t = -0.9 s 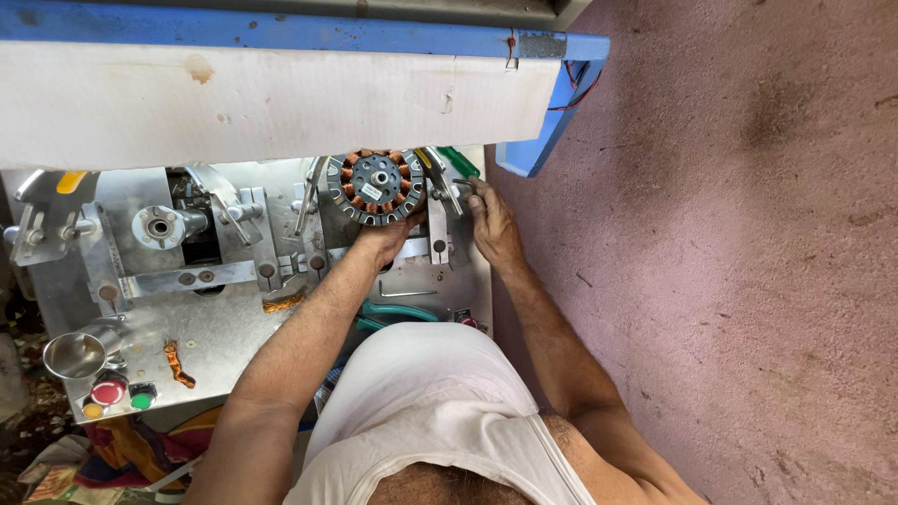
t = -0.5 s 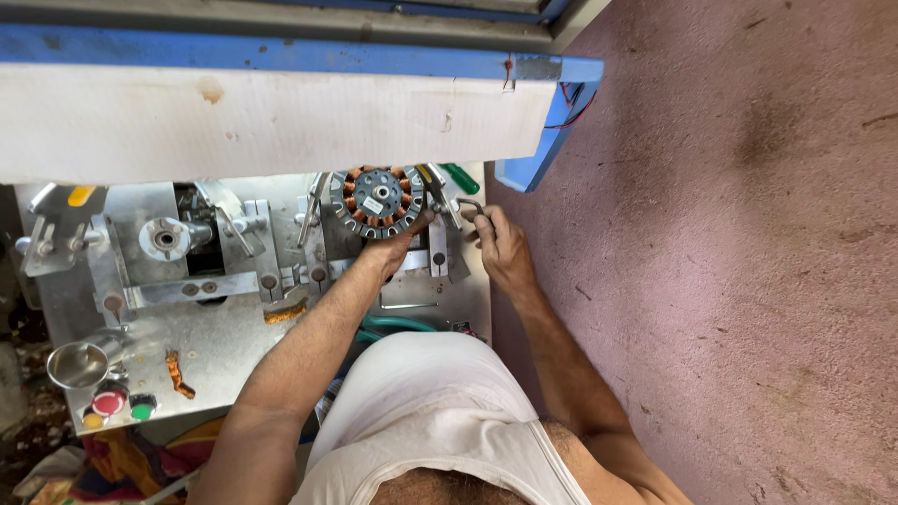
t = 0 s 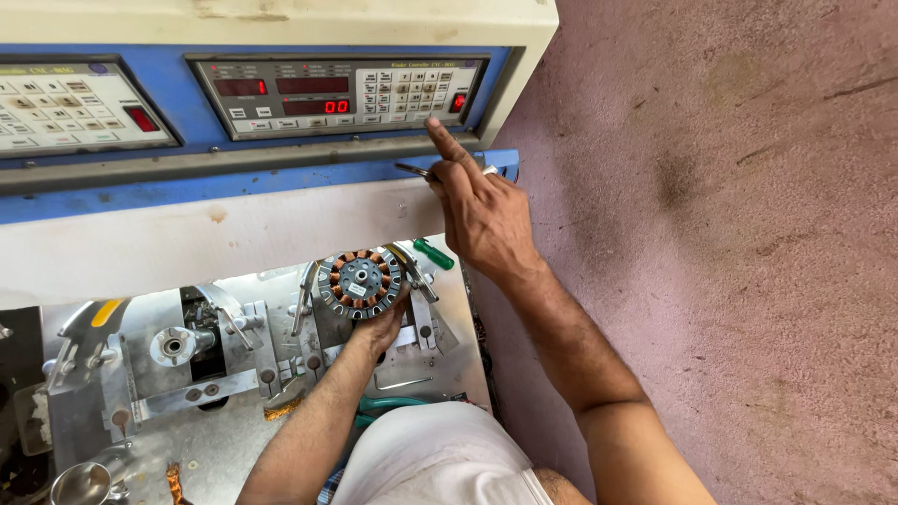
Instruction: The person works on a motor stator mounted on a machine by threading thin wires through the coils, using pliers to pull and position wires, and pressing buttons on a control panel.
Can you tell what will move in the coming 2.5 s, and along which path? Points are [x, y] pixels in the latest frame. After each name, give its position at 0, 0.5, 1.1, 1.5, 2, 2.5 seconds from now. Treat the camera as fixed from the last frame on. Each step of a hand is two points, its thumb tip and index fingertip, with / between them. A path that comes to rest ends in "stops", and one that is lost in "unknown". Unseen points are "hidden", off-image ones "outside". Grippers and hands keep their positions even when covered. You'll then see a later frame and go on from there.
small metal pliers: [420, 173] [398, 149] [388, 155] stops
left hand: [410, 288]/[402, 272] [403, 292]/[398, 280] [394, 305]/[392, 294] stops
right hand: [436, 179]/[443, 176] [409, 160]/[418, 154] [406, 168]/[406, 148] stops

